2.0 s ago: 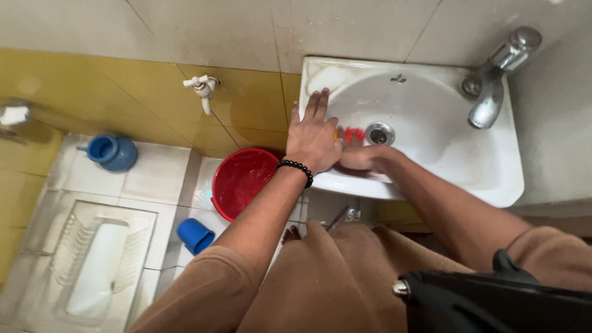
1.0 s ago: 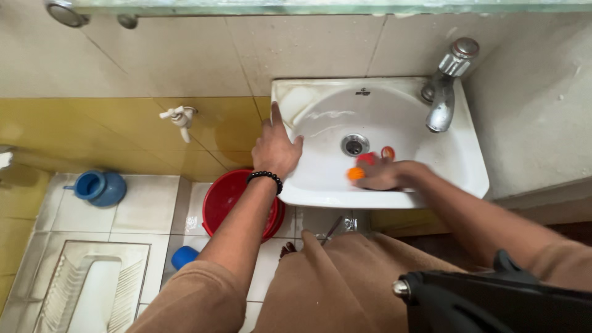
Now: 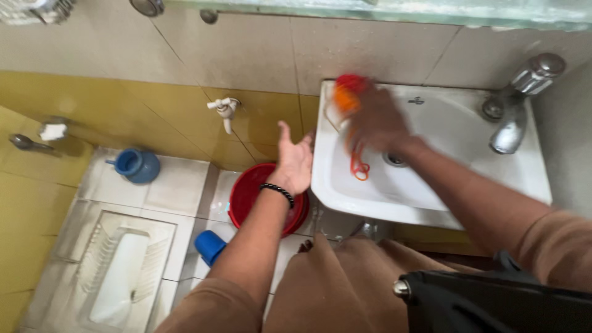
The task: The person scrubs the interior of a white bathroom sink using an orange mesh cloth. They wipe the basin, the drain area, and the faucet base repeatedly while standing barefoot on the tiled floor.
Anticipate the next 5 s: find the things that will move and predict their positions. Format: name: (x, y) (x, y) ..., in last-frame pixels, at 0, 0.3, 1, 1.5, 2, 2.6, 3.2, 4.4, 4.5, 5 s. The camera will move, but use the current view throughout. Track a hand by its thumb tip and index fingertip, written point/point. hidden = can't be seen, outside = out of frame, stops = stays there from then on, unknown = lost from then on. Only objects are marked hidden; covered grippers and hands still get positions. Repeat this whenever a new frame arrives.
orange and red mesh scrubbing cloth: (349, 94) (318, 131) (367, 102) (333, 177) (376, 194) (375, 210) (369, 191) (443, 205) (449, 202) (456, 213)
left hand: (279, 121)/(322, 129) (295, 115)/(329, 127) (333, 115)/(333, 121) (327, 115)/(306, 126) (354, 149)/(322, 117) (357, 150)/(335, 115) (357, 151)/(330, 117) (339, 150)/(310, 108) (339, 152)/(308, 114) (339, 152)/(308, 114)
right hand: (353, 128)/(358, 113) (319, 145)/(311, 129) (384, 120)/(368, 96) (346, 186)/(336, 171) (389, 194)/(385, 188) (387, 212)/(372, 193) (380, 201)/(366, 188) (422, 211)/(434, 211) (426, 209)/(440, 204) (450, 214)/(446, 206)

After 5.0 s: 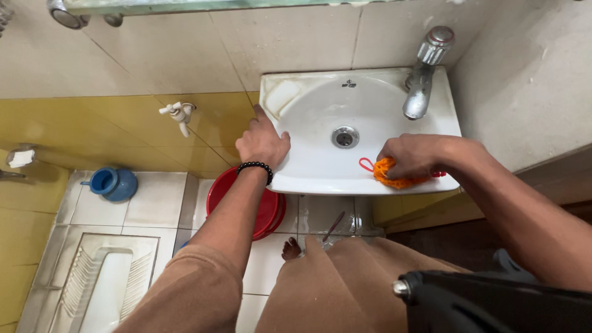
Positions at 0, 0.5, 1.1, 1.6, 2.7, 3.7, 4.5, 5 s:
orange and red mesh scrubbing cloth: (396, 174) (362, 163) (356, 163) (366, 166) (387, 167) (328, 167) (361, 166) (369, 165)
left hand: (286, 135)/(252, 105) (285, 135)/(251, 104) (285, 135)/(251, 106) (285, 136)/(250, 108) (286, 133)/(254, 104) (284, 134)/(252, 107) (284, 127)/(262, 133) (285, 127)/(260, 131)
right hand: (389, 176)/(388, 170) (369, 166)/(360, 159) (359, 169)/(352, 161) (372, 171)/(362, 160) (384, 173)/(380, 173) (323, 172)/(328, 164) (361, 172)/(357, 146) (366, 171)/(365, 170)

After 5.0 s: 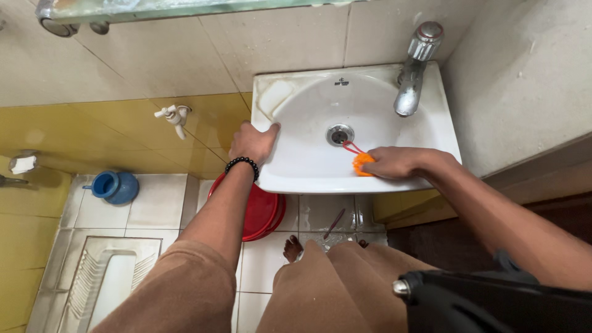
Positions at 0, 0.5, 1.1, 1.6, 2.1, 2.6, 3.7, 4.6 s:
orange and red mesh scrubbing cloth: (364, 164) (361, 171) (368, 170) (348, 168) (339, 124) (341, 173) (348, 170) (345, 174)
right hand: (362, 170)/(361, 169) (359, 174)/(349, 172) (374, 175)/(356, 173) (341, 177)/(332, 173) (338, 120)/(342, 112) (337, 174)/(336, 175) (346, 177)/(338, 160) (335, 176)/(339, 178)

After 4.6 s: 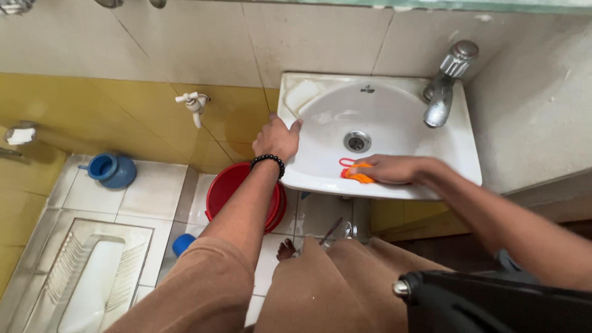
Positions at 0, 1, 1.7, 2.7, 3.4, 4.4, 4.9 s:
orange and red mesh scrubbing cloth: (361, 173) (344, 175) (344, 182) (356, 156) (371, 169) (397, 169) (360, 163)
right hand: (353, 174)/(353, 177) (338, 170)/(338, 178) (334, 169)/(333, 175) (341, 165)/(344, 173) (372, 168)/(384, 178) (387, 171)/(382, 171) (351, 169)/(357, 167)

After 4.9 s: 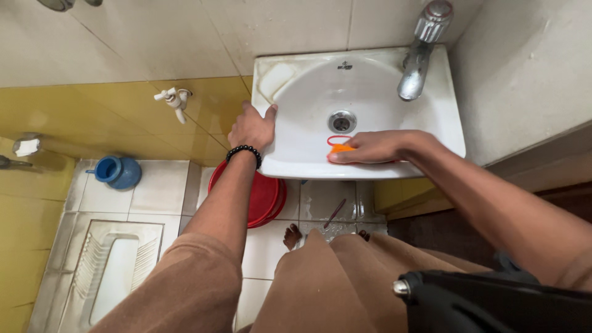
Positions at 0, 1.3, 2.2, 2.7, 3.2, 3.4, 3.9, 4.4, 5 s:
orange and red mesh scrubbing cloth: (344, 151) (371, 152) (347, 161) (348, 160) (354, 155) (357, 148) (352, 148) (365, 148) (361, 149)
right hand: (333, 158)/(343, 154) (357, 156)/(367, 148) (335, 157)/(340, 157) (334, 153)/(337, 155) (342, 159)/(358, 164) (345, 152)/(355, 144) (341, 152)/(347, 147) (351, 154)/(363, 152) (353, 157)/(361, 152)

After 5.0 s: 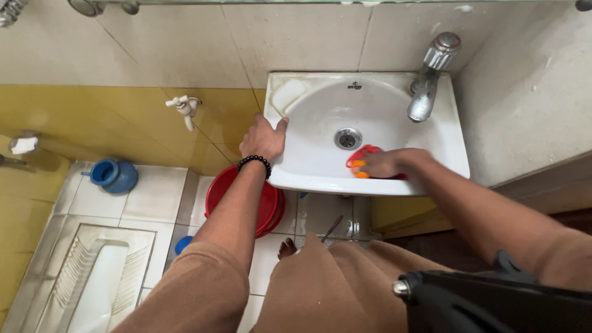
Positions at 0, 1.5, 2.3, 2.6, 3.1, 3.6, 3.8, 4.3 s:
orange and red mesh scrubbing cloth: (362, 165) (328, 180) (373, 185) (342, 172) (289, 172) (258, 162) (273, 91) (259, 142)
left hand: (286, 121)/(260, 118) (286, 121)/(260, 118) (282, 125)/(255, 123) (282, 127)/(255, 124) (240, 119)/(271, 122) (196, 140)/(247, 116) (202, 138)/(261, 127) (197, 137)/(256, 120)
right hand: (354, 172)/(361, 168) (323, 176)/(326, 179) (368, 186)/(370, 189) (337, 174)/(346, 171) (292, 179)/(277, 161) (262, 171)/(248, 165) (272, 96)/(260, 79) (257, 146)/(246, 143)

